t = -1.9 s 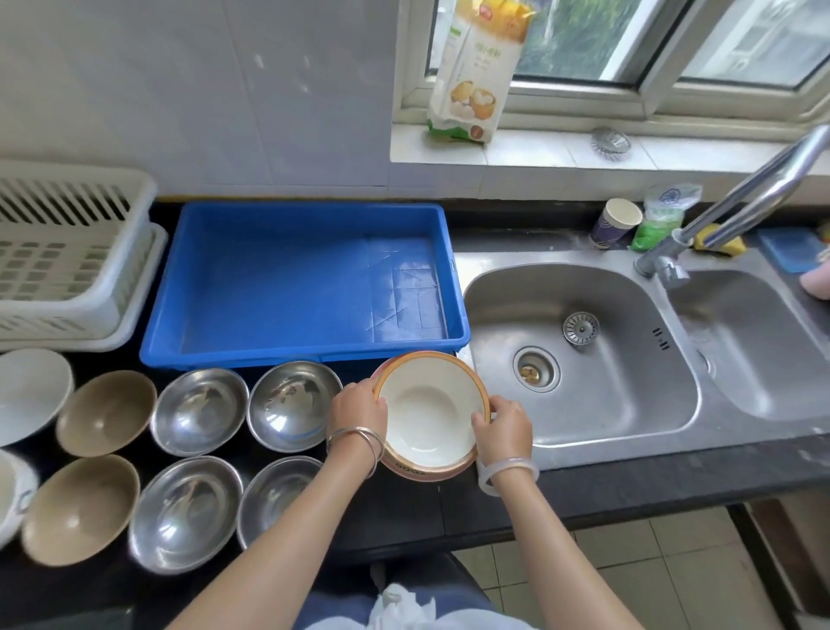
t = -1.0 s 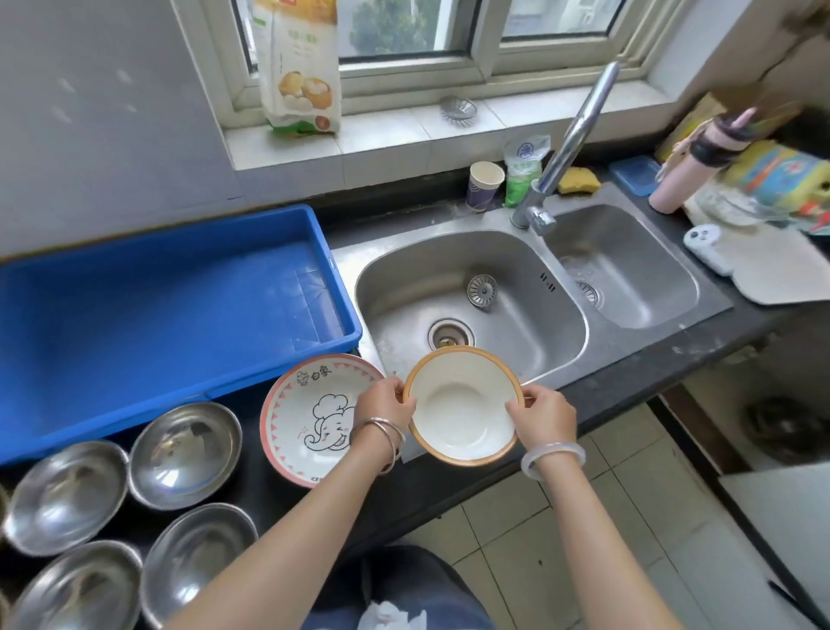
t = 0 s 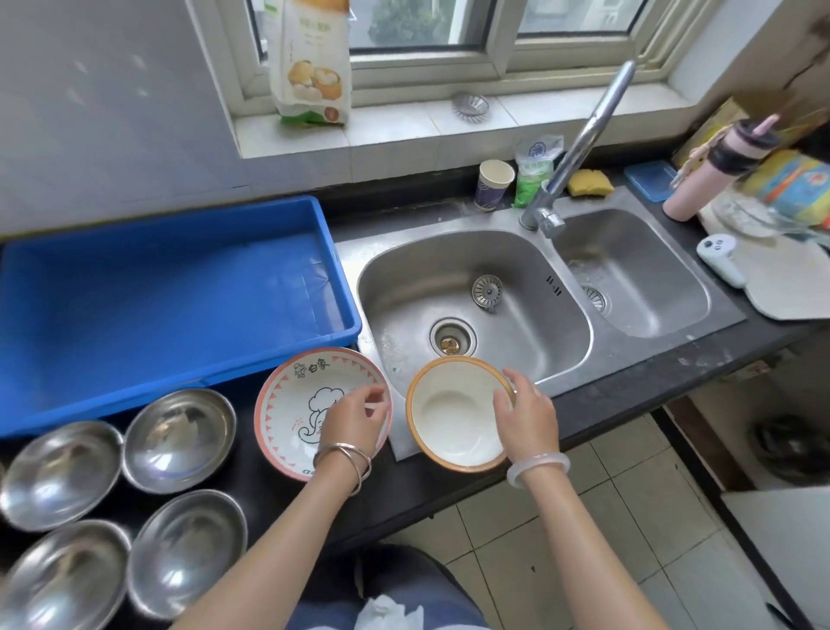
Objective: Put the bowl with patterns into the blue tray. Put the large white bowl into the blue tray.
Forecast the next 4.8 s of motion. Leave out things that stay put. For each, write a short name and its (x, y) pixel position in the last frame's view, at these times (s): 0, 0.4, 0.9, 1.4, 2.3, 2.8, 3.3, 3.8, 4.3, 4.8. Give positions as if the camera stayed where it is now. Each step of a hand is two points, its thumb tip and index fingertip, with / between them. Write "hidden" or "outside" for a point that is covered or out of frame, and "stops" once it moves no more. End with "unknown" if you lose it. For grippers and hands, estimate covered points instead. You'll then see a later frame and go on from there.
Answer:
large white bowl with orange rim: (460, 413) (462, 415) (462, 415) (462, 415) (462, 415) (462, 415) (462, 415) (462, 415) (456, 412) (443, 401)
elephant-patterned bowl with pink rim: (322, 413) (325, 415) (324, 414) (227, 346) (147, 318) (115, 298) (115, 296) (87, 294) stops
left hand: (384, 397)/(382, 384) (297, 438)/(263, 397) (252, 448)/(264, 412) (139, 363)/(141, 355) (73, 332)/(83, 324) (55, 333)/(62, 323) (50, 334)/(61, 326) (222, 343)/(227, 332) (419, 408)/(413, 374) (397, 390)/(398, 360)
right hand: (501, 390)/(502, 371) (368, 372)/(367, 358) (366, 361)/(356, 361) (279, 306)/(277, 299) (175, 297)/(172, 294) (146, 275)/(137, 286) (133, 281)/(138, 283) (287, 316)/(288, 313) (502, 412)/(487, 378) (500, 404)/(486, 359)

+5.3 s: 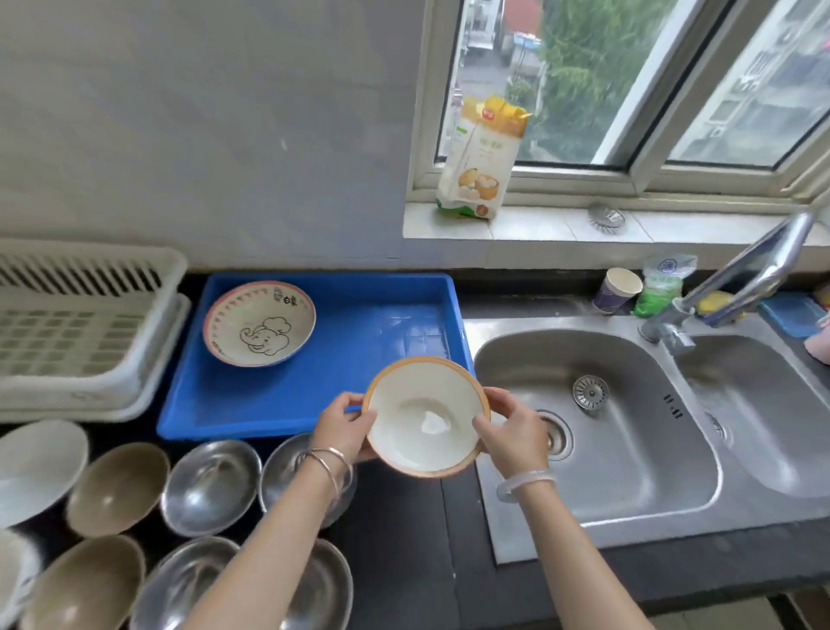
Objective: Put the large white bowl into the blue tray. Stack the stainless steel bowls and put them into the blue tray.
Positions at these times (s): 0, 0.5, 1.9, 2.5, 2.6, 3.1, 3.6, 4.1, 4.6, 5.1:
large white bowl with orange rim: (425, 417) (268, 320) (252, 315) stops
stainless steel bowl: (296, 478) (296, 478) (296, 478) (320, 477) (336, 475) (359, 466) (376, 465) (363, 529) (353, 442) (367, 372)
stainless steel bowl: (315, 588) (315, 588) (315, 588) (296, 601) (297, 601) (325, 543) (344, 490) (352, 486) (348, 396) (362, 343)
left hand: (372, 413)/(371, 405) (232, 345)/(234, 329) (234, 423)/(229, 411) (273, 548)/(274, 540) (275, 554)/(283, 538) (289, 512)/(296, 502) (311, 493)/(305, 485) (319, 498)/(312, 463) (303, 394)/(303, 378) (329, 349)/(331, 345)
right hand: (475, 420)/(471, 394) (325, 313)/(310, 302) (318, 352)/(314, 345) (364, 487)/(355, 466) (378, 485)/(370, 461) (391, 492)/(389, 464) (395, 478)/(386, 473) (381, 492)/(382, 455) (386, 401)/(373, 374) (393, 349)/(383, 340)

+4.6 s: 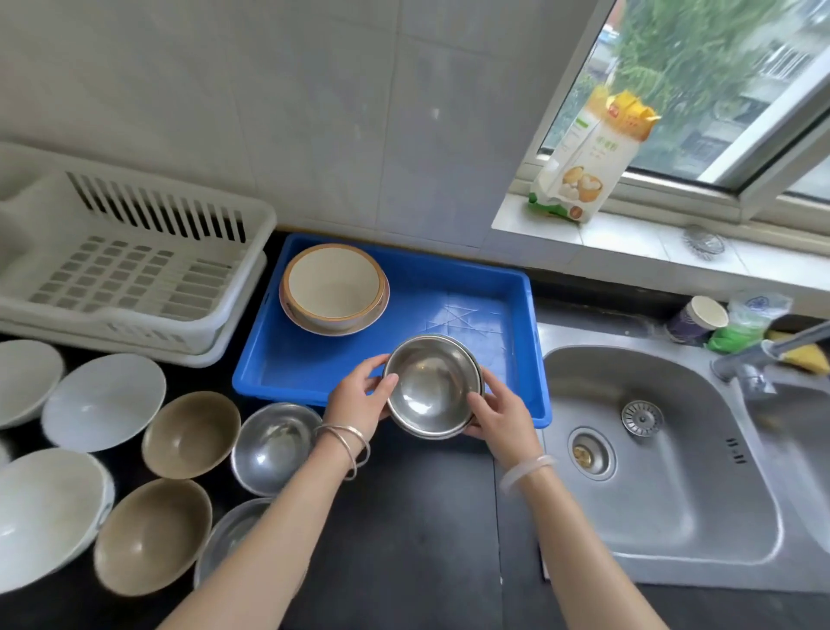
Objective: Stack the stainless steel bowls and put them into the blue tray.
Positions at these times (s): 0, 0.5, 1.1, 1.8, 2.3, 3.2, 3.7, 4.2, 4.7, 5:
stainless steel bowl: (433, 433) (439, 358) (428, 324) (427, 315) stops
stainless steel bowl: (432, 384) (438, 329) (426, 297) (425, 288) (430, 298) stops
stainless steel bowl: (278, 448) (278, 448) (278, 448) (278, 448) (278, 448) (332, 457) (344, 486) (343, 484) (380, 403) (434, 322)
stainless steel bowl: (231, 540) (231, 540) (231, 540) (231, 540) (231, 540) (284, 544) (334, 480) (338, 478) (379, 397) (433, 317)
left hand: (391, 375)/(390, 358) (406, 330)/(405, 327) (406, 311)/(410, 309) (405, 311)/(401, 311) (334, 419)/(327, 401) (248, 503)/(253, 503) (292, 470)/(291, 467) (303, 478)/(306, 477) (339, 395)/(341, 394) (400, 325)/(403, 321)
right hand: (469, 397)/(460, 368) (468, 342)/(458, 331) (453, 309)/(450, 305) (462, 310)/(452, 306) (406, 399)/(390, 399) (368, 468)/(358, 449) (387, 451)/(371, 454) (376, 462)/(365, 450) (416, 386)/(404, 386) (467, 317)/(457, 319)

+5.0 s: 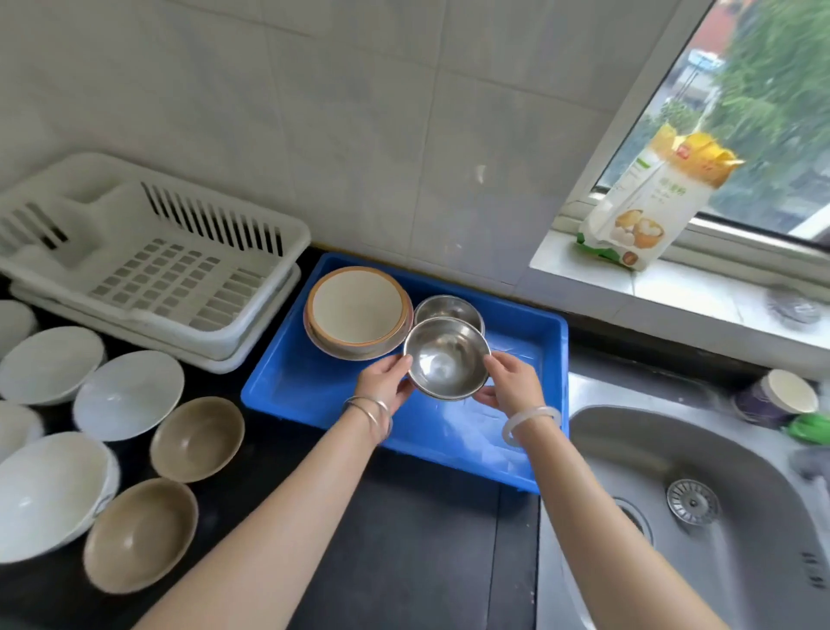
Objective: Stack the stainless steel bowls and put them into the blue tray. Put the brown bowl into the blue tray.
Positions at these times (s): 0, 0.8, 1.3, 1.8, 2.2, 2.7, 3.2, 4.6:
stainless steel bowl: (447, 362) (454, 342) stops
stainless steel bowl: (447, 357) (454, 313) stops
brown bowl: (197, 439) (197, 439) (197, 439) (197, 439) (197, 439) (204, 441) (178, 482) (461, 395)
brown bowl: (140, 534) (140, 534) (140, 534) (140, 534) (140, 534) (176, 524) (222, 529) (462, 403)
left hand: (410, 361)/(416, 357) (437, 324)/(422, 307) (437, 334)/(415, 307) (420, 350)/(408, 325) (247, 474)/(238, 447) (147, 572)/(99, 559) (174, 551)/(162, 527) (427, 398)/(428, 390)
right hand: (485, 361)/(475, 361) (489, 324)/(478, 322) (485, 328)/(485, 316) (488, 327)/(489, 319) (327, 420)/(319, 415) (247, 435)/(248, 420) (234, 451)/(221, 453) (486, 428)/(481, 414)

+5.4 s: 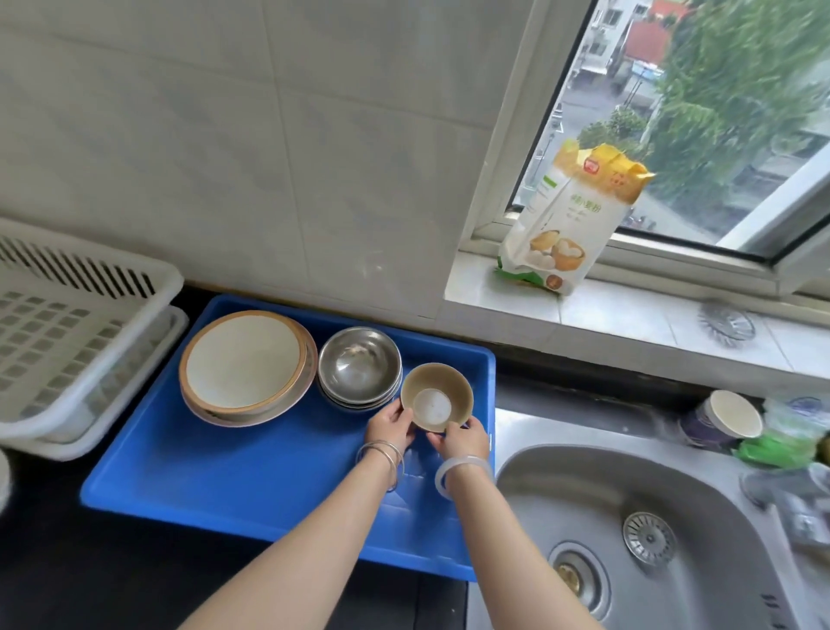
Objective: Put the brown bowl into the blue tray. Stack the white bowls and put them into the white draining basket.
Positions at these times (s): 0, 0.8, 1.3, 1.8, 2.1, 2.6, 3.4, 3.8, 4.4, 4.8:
white bowl with dark outer markings: outside outside outside outside outside outside outside outside outside (19, 331)
left hand: (411, 418)/(419, 405) (402, 408)/(410, 398) (162, 499)/(174, 471) outside outside outside outside outside outside outside
right hand: (447, 432)/(453, 416) (454, 410)/(458, 399) (310, 457)/(308, 445) outside/(18, 503) (9, 506)/outside outside outside outside outside (33, 300)/(31, 300)

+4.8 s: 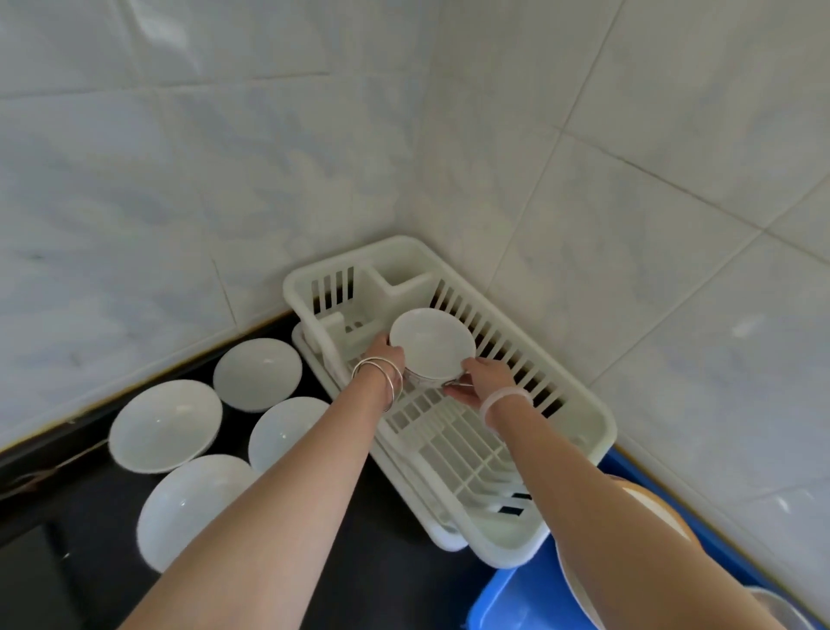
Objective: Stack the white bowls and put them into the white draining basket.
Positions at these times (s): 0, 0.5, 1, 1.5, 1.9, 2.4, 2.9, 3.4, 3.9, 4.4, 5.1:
white bowl with dark outer markings: (429, 379) (422, 365) (424, 364) (415, 364) stops
white bowl: (283, 433) (283, 433) (283, 433) (283, 433) (298, 441) (289, 430) (203, 508) (212, 502) (259, 467) (486, 383) (505, 408)
white bowl: (189, 509) (189, 509) (189, 509) (189, 509) (189, 509) (206, 511) (201, 562) (214, 557) (259, 526) (486, 430) (501, 448)
left hand: (397, 352)/(399, 335) (394, 339)/(395, 322) (395, 343)/(397, 320) (348, 398)/(351, 371) (190, 544)/(183, 493) (171, 553)/(141, 508) (133, 532)/(145, 502) (166, 543)/(156, 506) (219, 498)/(210, 445) (450, 404)/(452, 366) (475, 421)/(477, 395)
right hand: (461, 365)/(458, 363) (454, 349)/(448, 348) (455, 345)/(451, 344) (411, 366)/(392, 368) (323, 471)/(331, 470) (322, 463)/(310, 446) (256, 496)/(256, 506) (247, 507)/(255, 466) (302, 417)/(283, 457) (528, 332)/(515, 385) (527, 374)/(532, 404)

